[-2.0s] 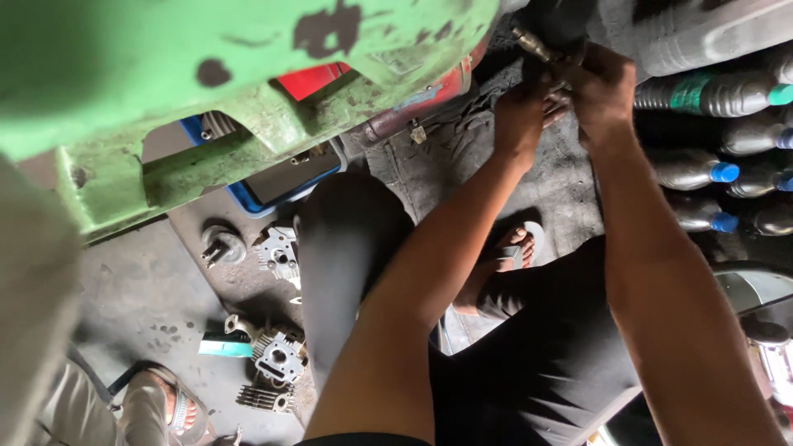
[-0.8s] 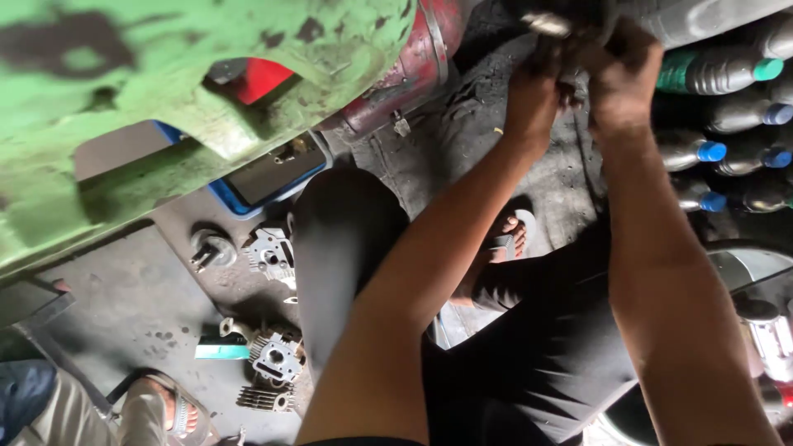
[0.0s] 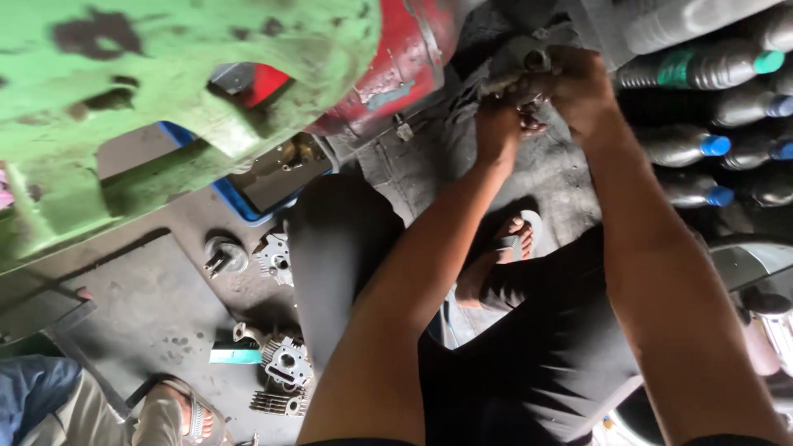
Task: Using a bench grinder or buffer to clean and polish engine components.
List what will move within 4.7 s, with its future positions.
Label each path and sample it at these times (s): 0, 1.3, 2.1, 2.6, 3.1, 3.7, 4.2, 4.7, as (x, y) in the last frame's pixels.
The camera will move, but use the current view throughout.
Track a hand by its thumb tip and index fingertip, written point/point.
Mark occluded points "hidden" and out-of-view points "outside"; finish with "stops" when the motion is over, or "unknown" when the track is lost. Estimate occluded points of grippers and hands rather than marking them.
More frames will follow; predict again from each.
steel crankshaft half with long shaft: (523, 72) (554, 52) (542, 68) (547, 50) (556, 47) (544, 95) (520, 91) (510, 84)
left hand: (516, 87)/(531, 96) (552, 82)/(559, 82) (536, 92)/(552, 95) (539, 71)/(554, 81) (542, 71)/(560, 92) (527, 80)/(533, 70) (498, 72)/(511, 82) (477, 62)/(501, 64)
right hand: (539, 81)/(533, 63) (557, 78)/(564, 50) (554, 80)/(550, 58) (553, 66)/(547, 55) (554, 76)/(560, 57) (545, 105)/(535, 103) (569, 51)/(563, 49) (556, 34)/(541, 37)

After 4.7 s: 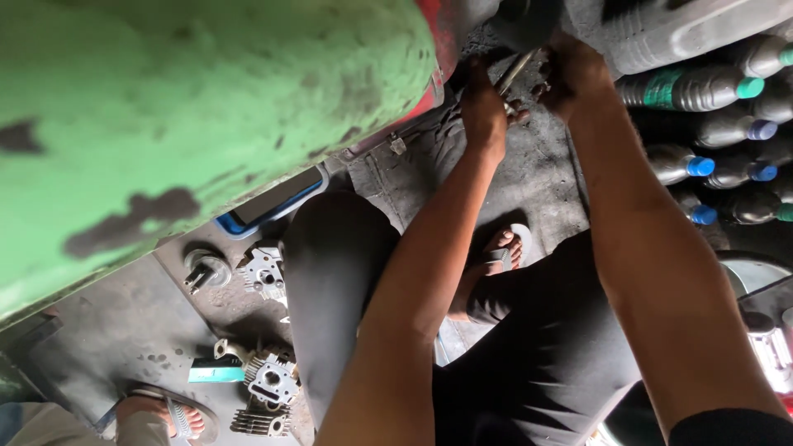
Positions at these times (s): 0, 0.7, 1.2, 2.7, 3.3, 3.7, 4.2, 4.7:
steel crankshaft half with long shaft: (508, 82) (505, 83) (524, 74) (527, 77) (516, 75) (514, 80) (509, 76) (502, 82)
left hand: (475, 60)/(499, 62) (476, 71)/(485, 69) (488, 63)/(532, 75) (483, 61)/(528, 67) (475, 49)/(510, 57) (476, 58)/(505, 63) (472, 53)/(515, 77) (474, 70)/(503, 73)
right hand: (554, 31)/(539, 34) (555, 25)/(542, 39) (577, 5)/(567, 2) outside/(562, 24) (557, 7)/(540, 15) (570, 18)/(560, 24) (560, 10)/(552, 10) (555, 30)/(545, 28)

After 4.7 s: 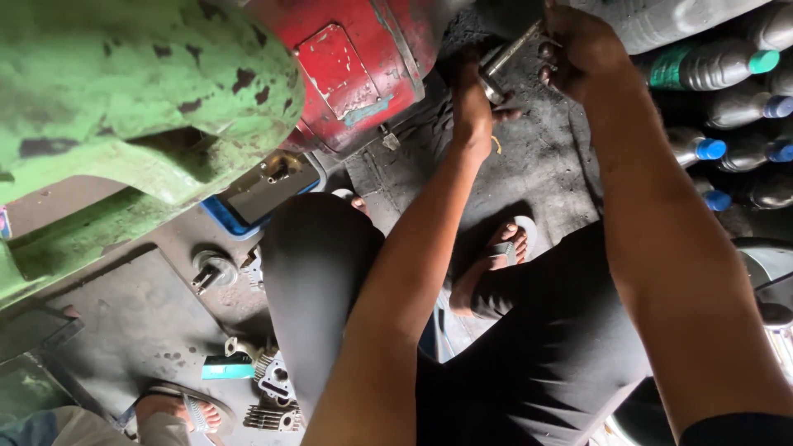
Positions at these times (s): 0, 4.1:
steel crankshaft half with long shaft: (498, 72) (283, 290)
oily crankshaft half with round web: (278, 170) (151, 177)
left hand: (468, 61)/(499, 62) (167, 196)/(177, 191)

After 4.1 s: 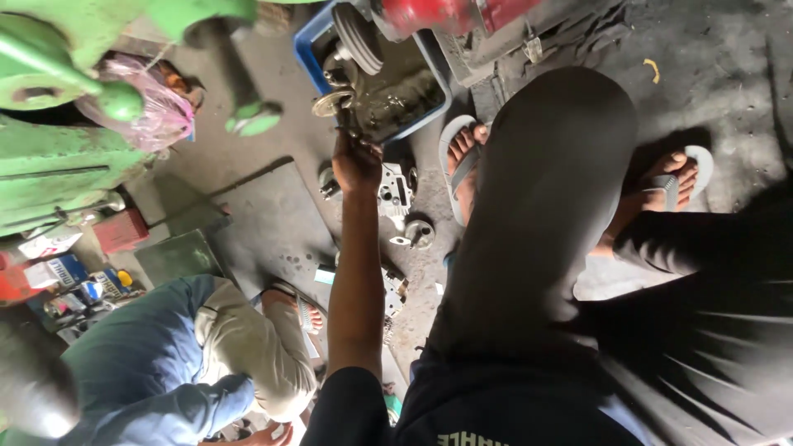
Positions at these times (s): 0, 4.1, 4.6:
oily crankshaft half with round web: (335, 105) (307, 85) (303, 102)
left hand: (340, 127)/(348, 124) (329, 106)/(339, 97) (332, 112)/(336, 105)

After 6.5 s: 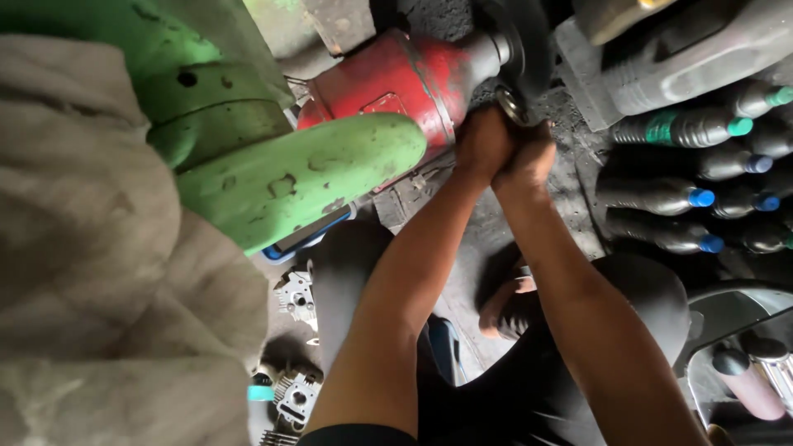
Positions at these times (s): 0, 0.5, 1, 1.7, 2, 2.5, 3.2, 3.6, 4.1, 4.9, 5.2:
oily crankshaft half with round web: (514, 108) (517, 108) (513, 112) (517, 124) (507, 102) (506, 105) (533, 129) (528, 123) (523, 114) stops
left hand: (515, 122)/(509, 119) (525, 128)/(513, 123) (525, 127)/(509, 128) (530, 145)/(518, 133) (517, 118)/(503, 119) (522, 121)/(507, 115) (552, 146)/(544, 122) (535, 142)/(526, 133) (528, 137)/(521, 132) (524, 130)/(523, 121) (526, 139)/(524, 130)
right hand: (544, 115)/(519, 96) (548, 117)/(511, 100) (544, 114)/(519, 99) (558, 124)/(536, 115) (543, 107)/(514, 104) (547, 108)/(527, 99) (576, 117)/(557, 123) (563, 113)/(539, 115) (563, 119)/(543, 117) (554, 122)/(534, 118) (558, 128)/(541, 125)

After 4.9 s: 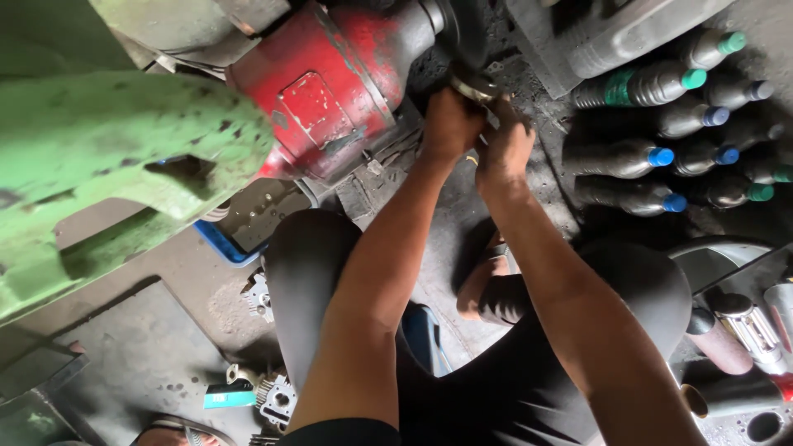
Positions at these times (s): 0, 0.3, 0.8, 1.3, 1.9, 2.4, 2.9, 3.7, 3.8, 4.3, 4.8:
oily crankshaft half with round web: (476, 87) (477, 91) (473, 90) (474, 81) (466, 92) (474, 79) (487, 80) (498, 76) (496, 75) (479, 78) (476, 80)
left hand: (482, 107)/(481, 96) (484, 115)/(481, 106) (487, 107)/(481, 104) (486, 96)/(481, 89) (482, 105)/(473, 97) (482, 104)/(472, 104) (499, 101)/(491, 96) (510, 90)/(506, 88) (510, 90)/(507, 89) (494, 97)/(484, 89) (493, 98)/(487, 94)
right hand: (508, 94)/(489, 92) (514, 101)/(499, 99) (512, 90)/(492, 89) (518, 82)/(491, 81) (502, 86)/(481, 82) (507, 88)/(487, 82) (517, 83)/(500, 84) (519, 91)/(511, 76) (513, 95)/(509, 75) (487, 101)/(480, 77) (488, 102)/(479, 83)

